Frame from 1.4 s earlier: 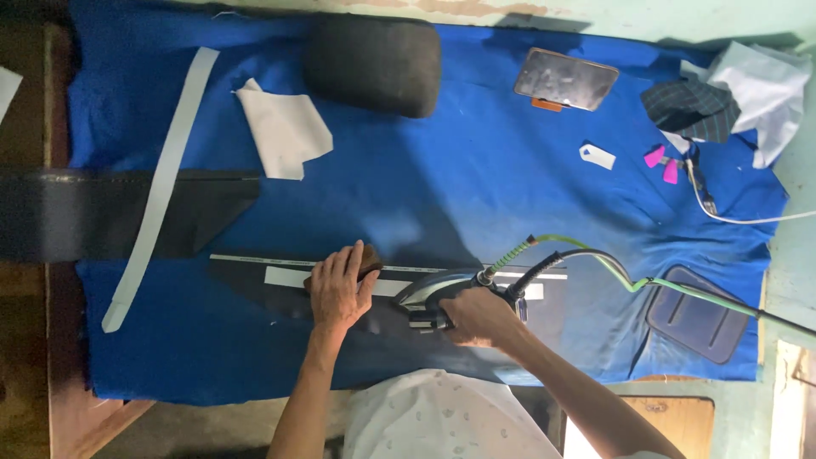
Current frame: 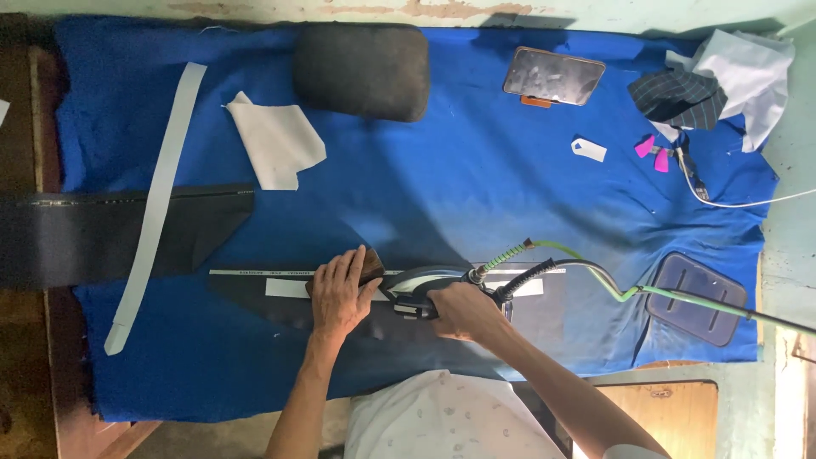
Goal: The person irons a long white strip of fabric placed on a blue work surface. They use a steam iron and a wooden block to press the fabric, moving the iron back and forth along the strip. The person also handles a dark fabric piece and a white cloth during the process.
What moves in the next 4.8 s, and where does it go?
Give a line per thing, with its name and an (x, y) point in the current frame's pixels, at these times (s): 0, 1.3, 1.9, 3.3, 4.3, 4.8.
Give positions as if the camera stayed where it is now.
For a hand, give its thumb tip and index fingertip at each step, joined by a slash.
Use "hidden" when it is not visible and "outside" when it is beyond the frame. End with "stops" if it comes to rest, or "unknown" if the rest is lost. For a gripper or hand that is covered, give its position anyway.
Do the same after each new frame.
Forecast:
steam iron: (444, 291) (534, 287) (524, 284) (528, 286) (528, 285) (531, 293)
wooden block: (348, 274) (423, 287) stops
left hand: (380, 278)/(364, 248) (457, 294)/(443, 264) stops
right hand: (440, 323)/(446, 317) (526, 314)/(535, 306) (513, 315)/(525, 304) (515, 314)/(525, 306) (519, 315)/(526, 307) (522, 328)/(532, 316)

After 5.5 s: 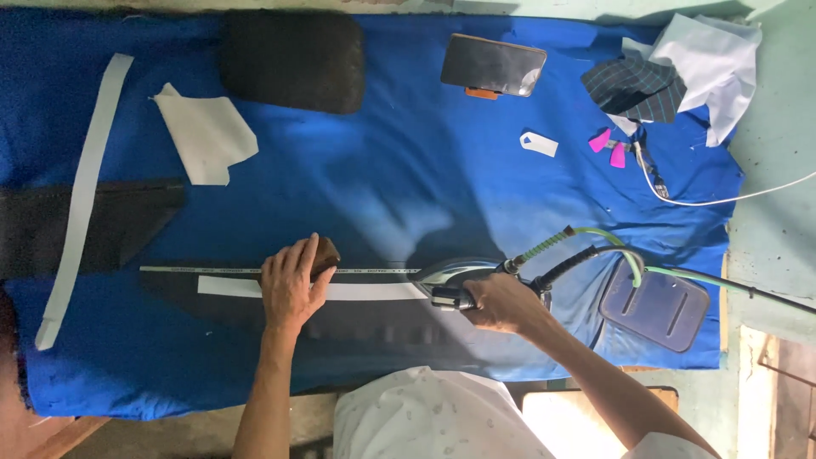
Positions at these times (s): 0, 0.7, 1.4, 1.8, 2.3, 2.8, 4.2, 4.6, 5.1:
steam iron: (479, 284) (471, 291) (465, 297) (453, 286) (478, 286) (489, 284) (655, 354) (649, 323) (653, 317)
wooden block: (303, 263) (314, 265) (326, 262) (326, 263) (364, 289) (378, 289) (469, 288) (468, 288) (460, 268)
left hand: (336, 268)/(318, 237) (348, 269)/(330, 238) (358, 266)/(342, 236) (359, 268)/(343, 236) (397, 303)/(397, 271) (410, 302)/(412, 271) (496, 301)/(502, 273) (495, 300)/(500, 272) (477, 274)/(495, 256)
right hand: (466, 313)/(477, 306) (466, 322)/(471, 314) (454, 332)/(467, 325) (450, 320)/(458, 315) (462, 321)/(475, 314) (467, 318)/(489, 312) (641, 328)/(643, 357) (647, 304)/(646, 332) (656, 291)/(678, 298)

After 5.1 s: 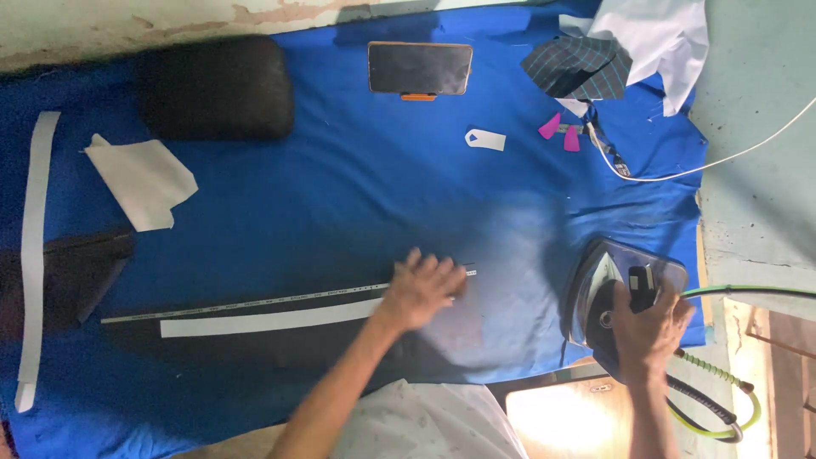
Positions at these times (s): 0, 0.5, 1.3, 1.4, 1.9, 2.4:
wooden block: (427, 279) (341, 166) stops
dark fabric piece with white strip: (303, 329) (303, 329) (329, 300) (333, 277) (361, 235) (394, 223)
left hand: (442, 285)/(457, 265) (214, 288)/(211, 268) (192, 277)/(187, 277) (201, 251)/(194, 254) (194, 220)/(187, 210) (100, 301)/(61, 309)
right hand: (624, 284)/(647, 288) (460, 276)/(456, 260) (465, 265)/(468, 256) (473, 241)/(476, 230) (491, 197)/(508, 171) (440, 304)/(440, 301)

